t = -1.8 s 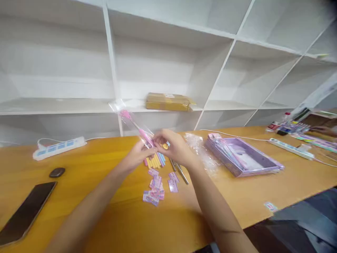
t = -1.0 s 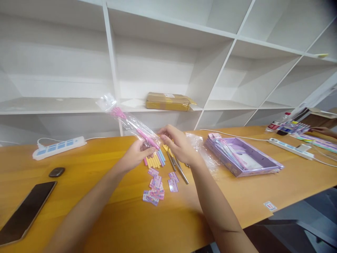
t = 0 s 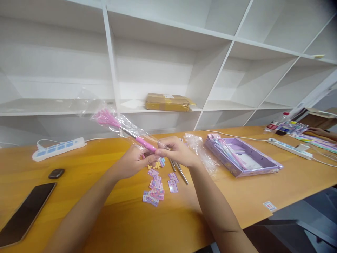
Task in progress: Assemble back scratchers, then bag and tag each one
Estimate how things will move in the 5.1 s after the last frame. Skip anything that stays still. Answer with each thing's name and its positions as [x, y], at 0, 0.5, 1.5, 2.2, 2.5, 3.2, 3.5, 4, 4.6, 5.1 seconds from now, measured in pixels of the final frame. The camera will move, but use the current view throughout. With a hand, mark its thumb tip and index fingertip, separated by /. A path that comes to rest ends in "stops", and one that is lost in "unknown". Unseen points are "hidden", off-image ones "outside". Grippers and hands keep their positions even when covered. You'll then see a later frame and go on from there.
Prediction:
pink back scratcher in a clear bag: [128, 134] [130, 137] [130, 187] [137, 206] [135, 225] [138, 239] [137, 240] [138, 240] [143, 245] outside
small pink and purple paper tag: hidden hidden hidden hidden hidden [155, 174] [155, 174] [158, 177] [151, 175] [146, 181]
left hand: [158, 156]/[157, 163] [160, 162]/[163, 165] [133, 226]/[134, 238] [128, 209]/[124, 218] [118, 185]/[116, 174] [122, 188]/[121, 188] [119, 184]/[114, 183] [121, 186]/[124, 188] [128, 190]/[137, 184] [124, 187]/[142, 186]
right hand: [155, 152]/[165, 158] [158, 152]/[160, 166] [142, 230]/[149, 233] [132, 203]/[136, 208] [130, 234]/[133, 231] [157, 183]/[160, 175] [157, 181]/[160, 175] [158, 185]/[162, 175] [150, 175]/[150, 174] [146, 183]/[148, 176]

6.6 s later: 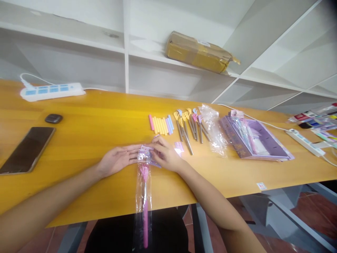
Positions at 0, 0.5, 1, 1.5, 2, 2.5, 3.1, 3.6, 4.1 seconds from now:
pink back scratcher in a clear bag: [145, 204] [145, 202] [145, 203] [144, 203] [144, 207] [143, 210] [142, 212] [143, 213] [139, 212]
small pink and purple paper tag: [145, 154] [144, 154] [145, 154] [145, 156] [143, 160] [141, 163] [141, 164] [142, 165] [137, 166]
left hand: [129, 149]/[146, 146] [128, 148]/[145, 145] [128, 149]/[146, 145] [141, 164]/[145, 146] [139, 165]/[143, 154] [141, 161]/[143, 157] [142, 165]/[143, 158] [143, 166]/[145, 160] [141, 171]/[140, 166]
right hand: [153, 153]/[145, 148] [154, 151]/[149, 149] [153, 150]/[151, 142] [151, 151]/[149, 151] [149, 159]/[145, 159] [150, 168]/[142, 165] [151, 167]/[151, 170] [151, 167]/[152, 170] [142, 217]/[141, 211]

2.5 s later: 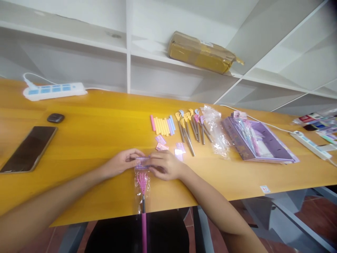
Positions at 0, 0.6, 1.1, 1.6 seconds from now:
left hand: [142, 161]/[144, 158] [143, 165]/[145, 159] [144, 166]/[146, 160] [142, 172]/[141, 167]
right hand: [151, 168]/[144, 166] [152, 167]/[152, 171] [152, 167]/[153, 171] [143, 218]/[142, 212]

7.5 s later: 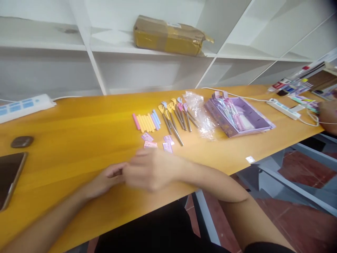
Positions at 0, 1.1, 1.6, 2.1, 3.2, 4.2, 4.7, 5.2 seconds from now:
pink claw with telescopic metal shaft: [183, 116] [175, 102] [123, 116] [126, 149] [157, 135] [156, 127] [161, 131] [161, 132]
pink handle grip: [136, 122] [136, 122] [126, 137] [115, 153] [127, 157] [125, 149] [128, 153] [131, 155]
right hand: [130, 180]/[136, 178] [174, 110]/[174, 110] [129, 120]/[132, 121] [123, 150]/[130, 153] [152, 128]/[142, 141] [143, 134]/[140, 143] [145, 138]/[142, 146] [146, 140]/[142, 148]

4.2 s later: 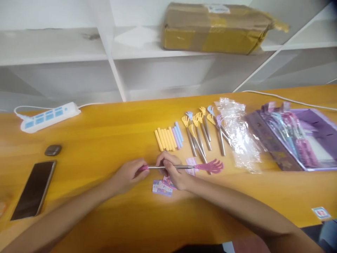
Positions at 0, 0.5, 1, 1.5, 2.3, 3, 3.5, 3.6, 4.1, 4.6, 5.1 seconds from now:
pink claw with telescopic metal shaft: [184, 167] [190, 176] [192, 178] [189, 173] [182, 165] [174, 158] [170, 154] [169, 153] [165, 158] [160, 159] [158, 166]
pink handle grip: [142, 169] [147, 173] [149, 175] [150, 170] [146, 166] [141, 166] [142, 164] [142, 164] [140, 173] [140, 175] [140, 177]
left hand: [149, 173]/[144, 176] [151, 175]/[144, 178] [150, 179]/[149, 180] [150, 173]/[149, 174] [147, 170]/[148, 169] [145, 167]/[147, 164] [145, 165]/[145, 165] [145, 164]/[144, 166] [145, 171]/[139, 178] [147, 180]/[136, 177] [146, 182]/[136, 179]
right hand: [164, 162]/[159, 170] [167, 167]/[162, 175] [168, 170]/[162, 177] [168, 165]/[161, 172] [162, 159]/[162, 163] [160, 157]/[160, 159] [161, 149]/[159, 152] [167, 143]/[164, 147] [179, 138]/[161, 153] [172, 140]/[159, 154] [162, 153]/[153, 167]

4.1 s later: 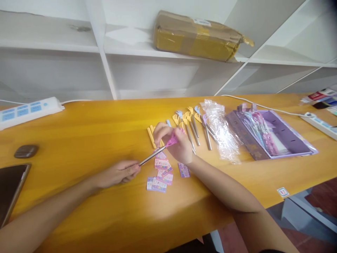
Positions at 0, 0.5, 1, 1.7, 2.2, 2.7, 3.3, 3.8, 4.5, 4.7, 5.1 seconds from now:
pink claw with telescopic metal shaft: [160, 150] [155, 153] [152, 160] [151, 163] [150, 163] [150, 162] [150, 155] [195, 125] [220, 125] stops
left hand: [139, 166]/[132, 175] [140, 176]/[128, 175] [139, 179]/[128, 177] [138, 180]/[130, 179] [138, 180]/[128, 177] [138, 178]/[128, 176] [146, 176]/[128, 171] [142, 177]/[125, 170] [140, 176]/[124, 173] [141, 174]/[125, 174] [136, 178]/[124, 173]
right hand: [175, 127]/[157, 144] [168, 130]/[155, 146] [158, 144]/[148, 160] [153, 151]/[146, 173] [153, 151]/[141, 171] [155, 151]/[138, 166] [163, 133]/[145, 149] [240, 82]/[232, 94] [285, 86]/[274, 103] [284, 90]/[275, 109] [282, 86]/[279, 103]

